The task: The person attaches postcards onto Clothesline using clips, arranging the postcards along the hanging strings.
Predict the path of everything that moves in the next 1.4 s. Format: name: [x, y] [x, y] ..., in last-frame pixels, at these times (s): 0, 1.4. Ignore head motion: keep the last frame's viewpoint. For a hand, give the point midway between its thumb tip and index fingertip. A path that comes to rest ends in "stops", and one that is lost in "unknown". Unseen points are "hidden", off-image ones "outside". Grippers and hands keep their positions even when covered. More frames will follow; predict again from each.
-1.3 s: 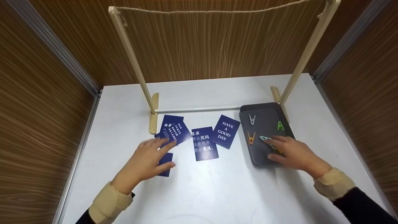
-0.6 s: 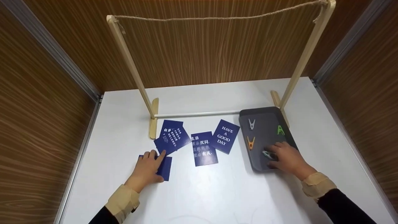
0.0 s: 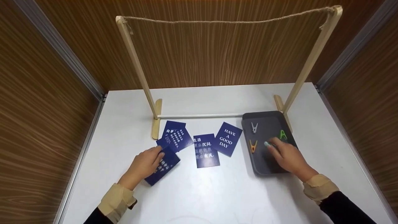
navy postcard with three-line Chinese quote: [161, 166] [167, 88]
teal clothespin: [268, 145] [216, 64]
left hand: [166, 152] [160, 76]
right hand: [271, 144] [219, 57]

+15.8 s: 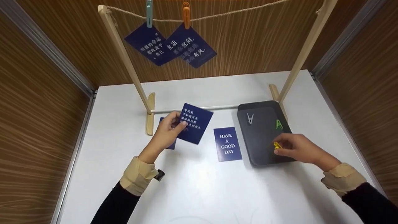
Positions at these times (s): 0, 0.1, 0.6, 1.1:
navy postcard with four lines of small Chinese text: [194, 124] [196, 119] [214, 80] hidden
yellow clothespin: [277, 146] [279, 141] [276, 70] hidden
left hand: [189, 119] [191, 116] [209, 81] unknown
right hand: [277, 147] [279, 142] [278, 70] unknown

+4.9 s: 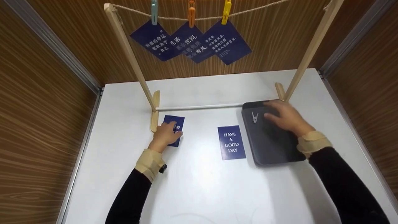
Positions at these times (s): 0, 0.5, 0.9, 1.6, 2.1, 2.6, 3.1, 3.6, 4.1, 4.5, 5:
navy postcard reading 向更好的方向迈进: [173, 131] [173, 127] [172, 131] [173, 132] [176, 134] [185, 126] [193, 126] [197, 126] [207, 118] [234, 80] [251, 52]
gray clothespin: [255, 118] [255, 118] [255, 116] [257, 123] [260, 128] [262, 133] [266, 141] [268, 130] [271, 117] [277, 55] [271, 0]
left hand: [182, 125] [182, 128] [182, 132] [179, 125] [178, 124] [186, 114] [194, 113] [197, 113] [206, 106] [229, 71] [243, 47]
right hand: [268, 105] [256, 116] [256, 121] [259, 125] [257, 120] [263, 126] [270, 134] [270, 125] [269, 110] [280, 44] outside

